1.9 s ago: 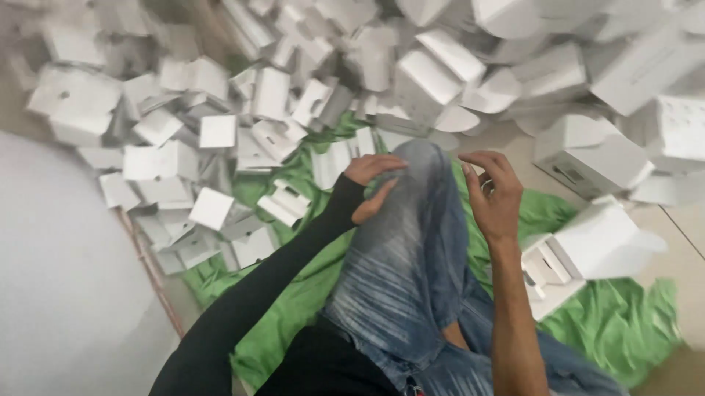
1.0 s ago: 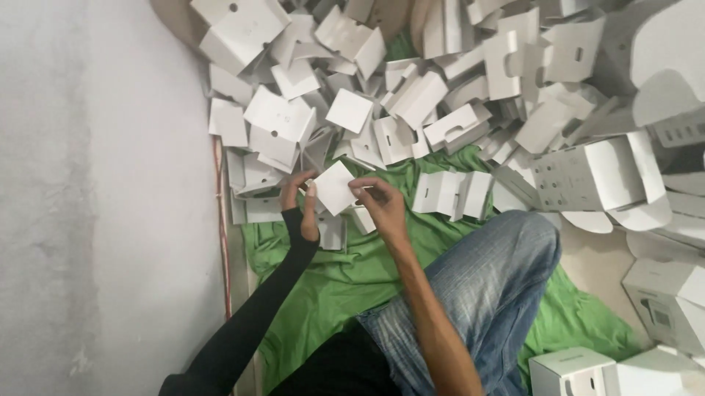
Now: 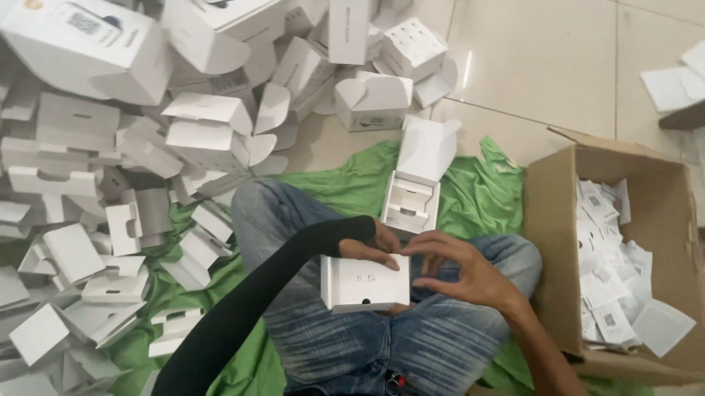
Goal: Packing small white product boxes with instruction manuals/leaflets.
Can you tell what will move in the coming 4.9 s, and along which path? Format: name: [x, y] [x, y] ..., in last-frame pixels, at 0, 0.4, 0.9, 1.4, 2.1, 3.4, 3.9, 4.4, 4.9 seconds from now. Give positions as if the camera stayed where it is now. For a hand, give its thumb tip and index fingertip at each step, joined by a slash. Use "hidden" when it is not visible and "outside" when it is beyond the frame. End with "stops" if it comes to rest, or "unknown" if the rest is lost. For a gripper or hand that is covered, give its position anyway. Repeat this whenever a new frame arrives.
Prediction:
white product box with QR picture: [411, 205] [411, 205] [411, 205] [411, 205] [411, 205] [422, 191] [421, 197] [413, 190] [414, 190]
white cardboard insert with round hole: [367, 282] [401, 271] [433, 191] [428, 193] [429, 192] [424, 192] hidden hidden hidden
left hand: [393, 268]/[397, 259] [406, 247]/[413, 246] [412, 196]/[418, 155] [411, 203]/[414, 166] [410, 205]/[413, 169] [414, 182]/[420, 150] [386, 179]/[382, 156] [393, 210]/[387, 180] [387, 220]/[382, 192]
right hand: [420, 291]/[406, 250] [438, 297]/[432, 243] [458, 211]/[462, 174] [446, 212]/[451, 179] [450, 215]/[451, 177] [446, 190]/[452, 167] [468, 199]/[464, 183] [425, 220]/[439, 199] [419, 232]/[435, 213]

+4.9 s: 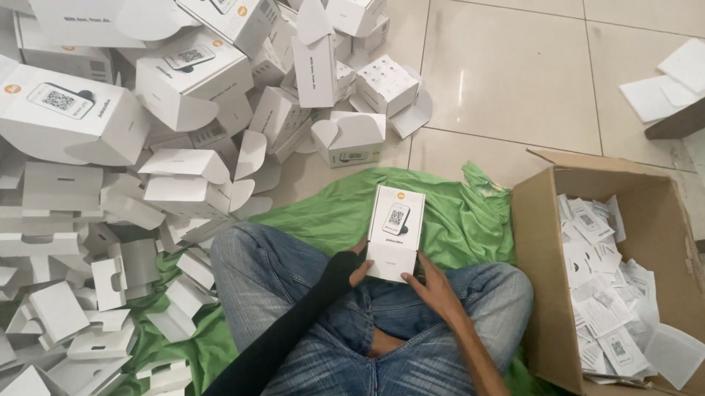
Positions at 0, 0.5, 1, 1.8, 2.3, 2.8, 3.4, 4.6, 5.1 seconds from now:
white product box with QR picture: [394, 231] [398, 214] [432, 177] [494, 42] hidden hidden hidden hidden hidden
green cloth: [352, 211] [352, 211] [352, 211] [352, 211] [408, 253] [353, 264] outside stops
white product box with QR picture: [352, 140] [352, 140] [352, 140] [352, 140] [352, 140] [352, 140] [354, 134] [390, 215] [396, 196]
left hand: [369, 264]/[364, 235] [388, 204]/[376, 188] [412, 197]/[409, 162] [446, 174]/[449, 135] [377, 283]/[391, 259] [387, 279]/[381, 275] [342, 161]/[332, 125] [364, 218]/[337, 200] [376, 187]/[360, 155]
right hand: [404, 274]/[420, 251] [417, 212]/[431, 196] [445, 206]/[453, 181] [446, 174]/[457, 140] [439, 266]/[429, 255] [407, 276]/[413, 274] [399, 182]/[397, 170] [420, 235]/[425, 224] [427, 198]/[429, 181]

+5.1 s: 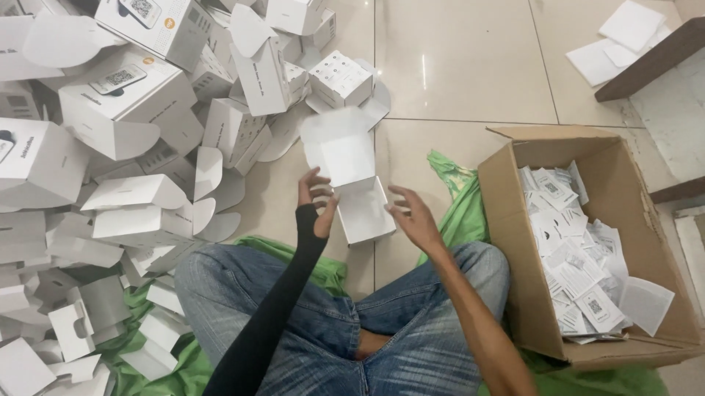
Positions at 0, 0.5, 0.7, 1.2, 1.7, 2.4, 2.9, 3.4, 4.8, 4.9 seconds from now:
white product box with QR picture: [360, 205] [355, 236] stops
white leaflet with QR code: hidden hidden hidden hidden hidden [582, 229] [568, 237] [575, 236] hidden hidden
white leaflet with round logo: hidden hidden hidden hidden hidden hidden [637, 246] [578, 219] [360, 237] [363, 239]
left hand: [337, 199]/[316, 168] [349, 250]/[332, 219] [406, 244]/[402, 205] [580, 259]/[608, 243] [550, 256]/[568, 229] [569, 236]/[572, 228] [572, 223]/[564, 229] [582, 225]/[578, 222] [362, 234]/[356, 228] [366, 238]/[356, 228]
right hand: [391, 202]/[392, 184] [395, 261]/[402, 236] [485, 270]/[486, 244] [627, 294]/[629, 284] [590, 295]/[607, 278] [593, 280]/[613, 258] [645, 273]/[652, 264] [581, 285]/[577, 271] [380, 253]/[377, 236] [382, 254]/[379, 237]

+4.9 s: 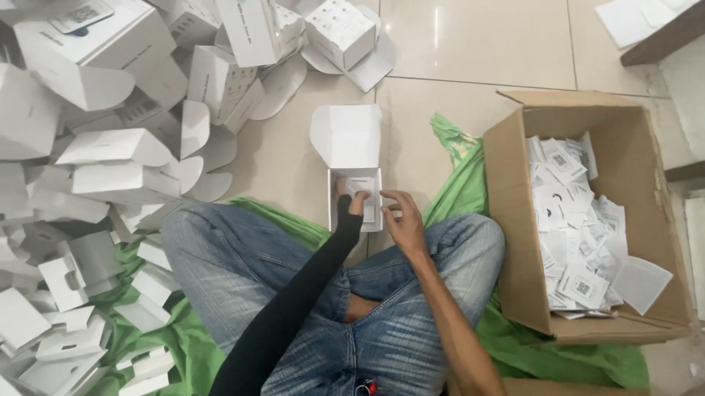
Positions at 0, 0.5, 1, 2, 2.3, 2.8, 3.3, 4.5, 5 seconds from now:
white leaflet with round logo: [362, 196] [353, 196] [343, 196] [343, 196] hidden hidden hidden hidden hidden
folded white slotted cardboard insert: [143, 303] [143, 303] [130, 313] [247, 276] [358, 219] [365, 211] [356, 207] [254, 243] [254, 243]
folded white slotted cardboard insert: [146, 371] [146, 371] [146, 371] [146, 371] [146, 371] [146, 371] [146, 371] [168, 379] [139, 387]
left hand: [365, 195]/[356, 184] [183, 267]/[174, 235] outside [162, 312]/[154, 280] [322, 219]/[319, 200] [347, 194]/[345, 180] [326, 201]/[323, 187] outside outside
right hand: [382, 209]/[381, 192] [247, 200]/[237, 187] [40, 344]/[17, 336] [201, 282]/[179, 258] [360, 216]/[352, 195] [378, 194]/[376, 183] [348, 187]/[343, 179] outside outside

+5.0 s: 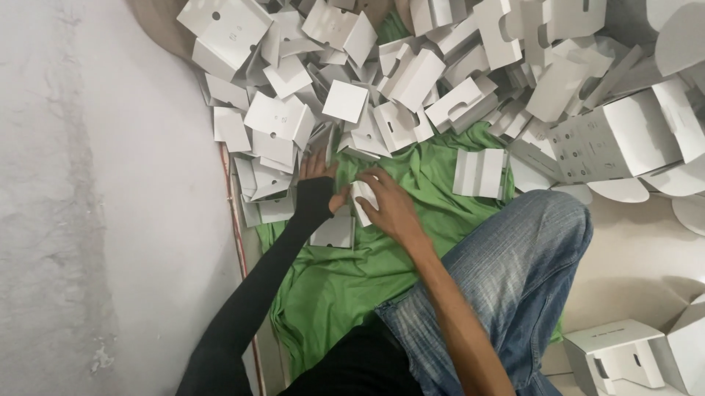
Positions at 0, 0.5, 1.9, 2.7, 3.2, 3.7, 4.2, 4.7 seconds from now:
white product box with QR picture: [622, 360] [622, 360] [622, 360] [622, 360] outside outside outside outside
white cardboard insert with round hole: [321, 146] [407, 142] outside outside outside outside hidden hidden
left hand: [344, 183]/[336, 160] [406, 203]/[414, 186] outside outside/[681, 394] outside/[678, 371] outside outside outside
right hand: [360, 201]/[361, 176] [414, 209]/[441, 166] outside outside outside outside outside outside

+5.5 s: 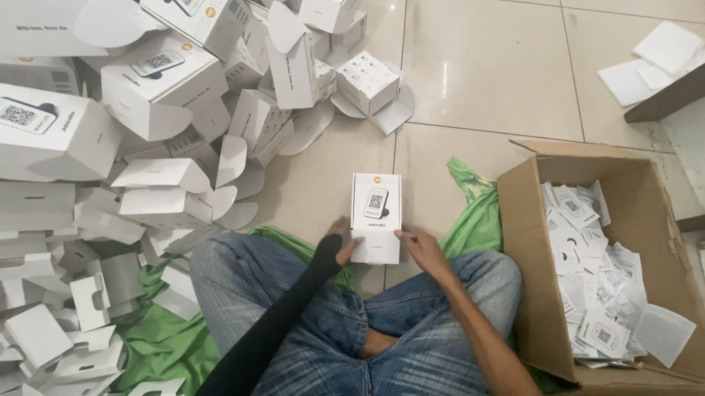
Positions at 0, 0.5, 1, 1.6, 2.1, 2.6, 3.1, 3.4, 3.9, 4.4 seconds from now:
white product box with QR picture: [376, 216] [389, 203] [432, 179] hidden hidden hidden hidden hidden hidden hidden
white product box with printed icons: [368, 82] [368, 82] [368, 82] [368, 82] [356, 75] [398, 179] [402, 224] [402, 216] stops
left hand: [363, 235]/[347, 213] [371, 215]/[358, 208] [396, 215]/[386, 204] [420, 145]/[417, 101] [359, 92]/[343, 86] [366, 197]/[375, 194] [378, 222]/[361, 190] [530, 213]/[548, 195] [552, 217]/[586, 210] [579, 227]/[575, 213]
right hand: [398, 233]/[406, 221] [403, 226]/[414, 220] [437, 226]/[440, 212] [429, 162]/[433, 129] [373, 83]/[388, 72] [362, 200]/[353, 198] [403, 289]/[394, 287] [604, 253]/[596, 246] [569, 254]/[582, 245] [574, 246]/[582, 243]

